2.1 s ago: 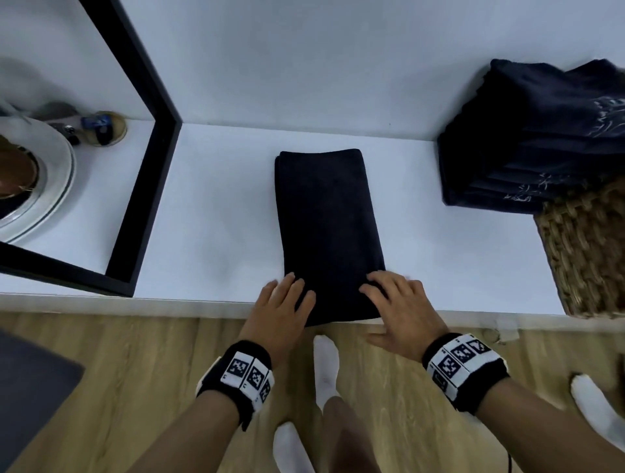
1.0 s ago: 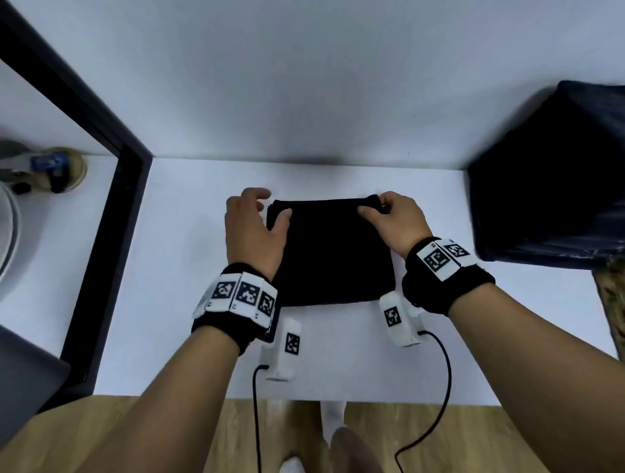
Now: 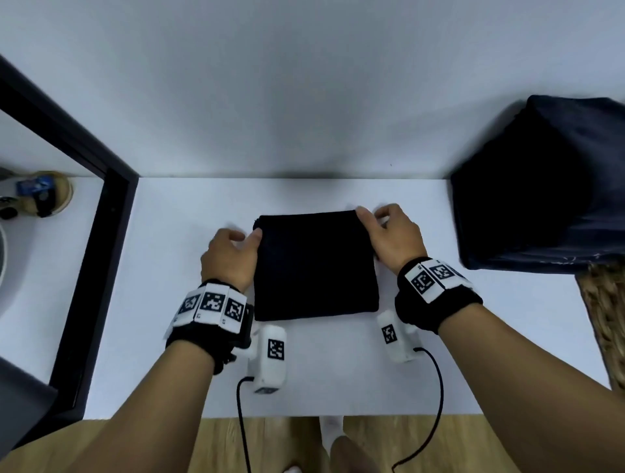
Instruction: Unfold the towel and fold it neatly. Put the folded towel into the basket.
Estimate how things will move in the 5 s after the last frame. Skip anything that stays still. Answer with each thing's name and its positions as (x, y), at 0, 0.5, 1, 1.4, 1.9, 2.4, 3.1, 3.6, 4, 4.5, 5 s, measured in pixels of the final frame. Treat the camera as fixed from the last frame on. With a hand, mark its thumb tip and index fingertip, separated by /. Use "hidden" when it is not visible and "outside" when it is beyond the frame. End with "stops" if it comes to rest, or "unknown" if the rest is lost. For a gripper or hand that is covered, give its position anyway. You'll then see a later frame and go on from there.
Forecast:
plain dark navy towel: (315, 265) (342, 247) hidden hidden outside outside outside outside outside hidden hidden
navy towel with REF logo: (586, 141) (586, 141) (586, 141) (586, 141) (586, 141) (586, 141) (586, 141) outside outside outside outside
left hand: (260, 227)/(245, 235) (315, 219)/(275, 195) unknown
right hand: (356, 207)/(373, 215) (375, 195)/(397, 193) unknown

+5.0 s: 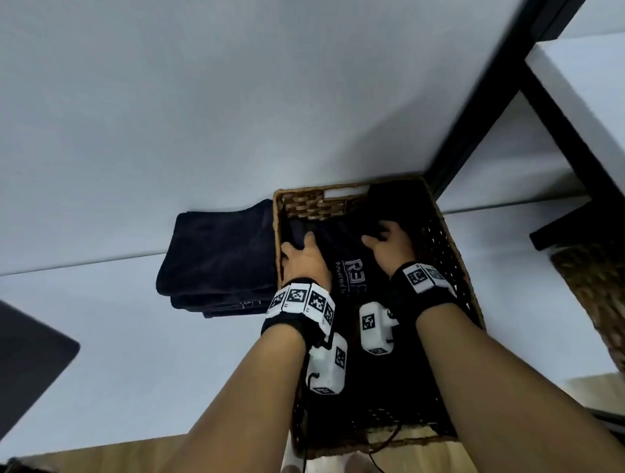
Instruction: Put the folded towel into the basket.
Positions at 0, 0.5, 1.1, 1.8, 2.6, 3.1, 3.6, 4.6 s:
navy towel with REF logo: (344, 261) (337, 261) (270, 253) (270, 253) hidden hidden hidden hidden
plain dark navy towel: (220, 252) (220, 252) (215, 250) (211, 221) (349, 257) (327, 246) stops
plain dark navy towel: hidden hidden hidden hidden (223, 263) (223, 263) (220, 264) (249, 191)
left hand: (319, 270)/(311, 234) (334, 273)/(326, 261) (181, 244)/(169, 236) (205, 204)/(199, 197) (326, 262)/(299, 211) (306, 236)/(314, 222) (200, 261)/(180, 257) (234, 174)/(237, 162)
right hand: (364, 238)/(378, 223) (357, 252)/(355, 239) (238, 250)/(238, 244) (245, 215)/(256, 217) (360, 238)/(375, 229) (358, 221)/(353, 215) (230, 252)/(232, 241) (270, 189)/(254, 211)

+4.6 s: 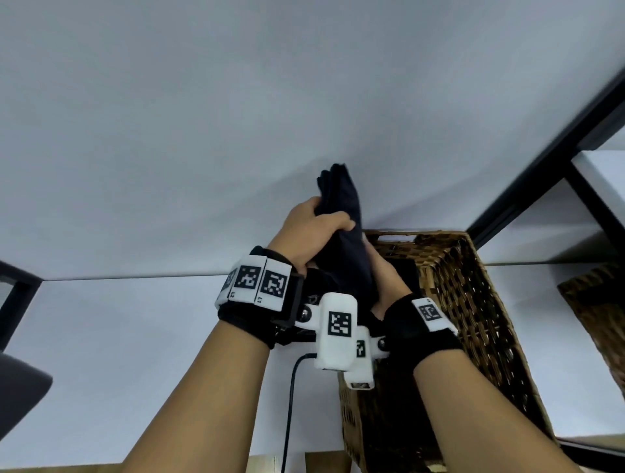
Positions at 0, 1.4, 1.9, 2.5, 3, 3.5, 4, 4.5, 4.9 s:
plain dark navy towel: (344, 234) (386, 291) (386, 291) (386, 291) hidden hidden hidden hidden hidden
navy towel with REF logo: hidden (284, 287) (284, 280) (293, 278) (365, 219) (407, 284) (403, 287) (398, 292) (388, 283)
left hand: (349, 222)/(346, 212) (262, 294)/(248, 290) (279, 290)/(265, 294) (293, 278)/(275, 288) (370, 213)/(366, 191) (385, 291)/(358, 264) (376, 300)/(363, 272) (375, 295)/(367, 267) (267, 299)/(254, 296)
right hand: (354, 234)/(333, 249) (300, 272)/(297, 267) (298, 295)/(298, 287) (305, 290)/(304, 283) (376, 225)/(346, 246) (421, 271)/(423, 262) (412, 271)/(415, 255) (422, 262)/(424, 257) (300, 277)/(295, 273)

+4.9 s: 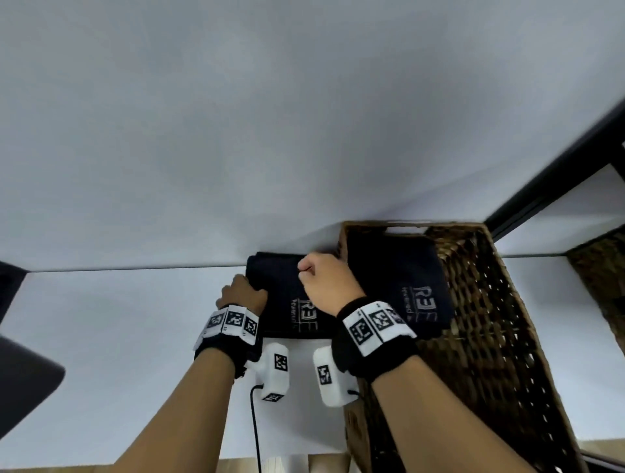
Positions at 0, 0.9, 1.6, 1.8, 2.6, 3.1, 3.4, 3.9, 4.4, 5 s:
navy towel with REF logo: (288, 295) (300, 249) (407, 290) (412, 287) (403, 278) (403, 278) (403, 278) hidden hidden hidden
navy towel with white lettering: hidden hidden (322, 307) (322, 307) (280, 296) (280, 287) (284, 269) (373, 221) (425, 290) (425, 290)
left hand: (267, 295)/(252, 291) (314, 239)/(293, 244) (384, 285)/(358, 260) (405, 335)/(396, 277) (262, 289)/(253, 283) (274, 287)/(255, 292) (286, 271)/(280, 267) (355, 216)/(356, 161) (385, 288)/(366, 247) (409, 278)/(394, 235)
right hand: (303, 274)/(297, 269) (318, 251)/(321, 243) (425, 263)/(441, 248) (433, 257)/(446, 239) (290, 282)/(293, 266) (293, 305)/(299, 292) (302, 278)/(307, 273) (398, 214)/(359, 229) (440, 254)/(453, 233) (420, 263)/(417, 239)

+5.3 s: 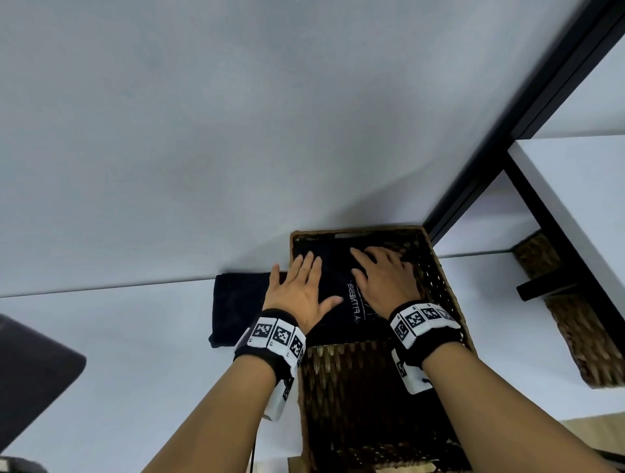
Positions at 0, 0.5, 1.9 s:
navy towel with white lettering: (344, 290) (341, 304) (341, 304)
plain dark navy towel: (240, 307) (238, 310) (347, 248)
left hand: (338, 294)/(317, 258) (221, 309)/(210, 304) (316, 246)/(310, 237)
right hand: (356, 269)/(354, 248) (234, 284)/(237, 275) (390, 221)/(398, 211)

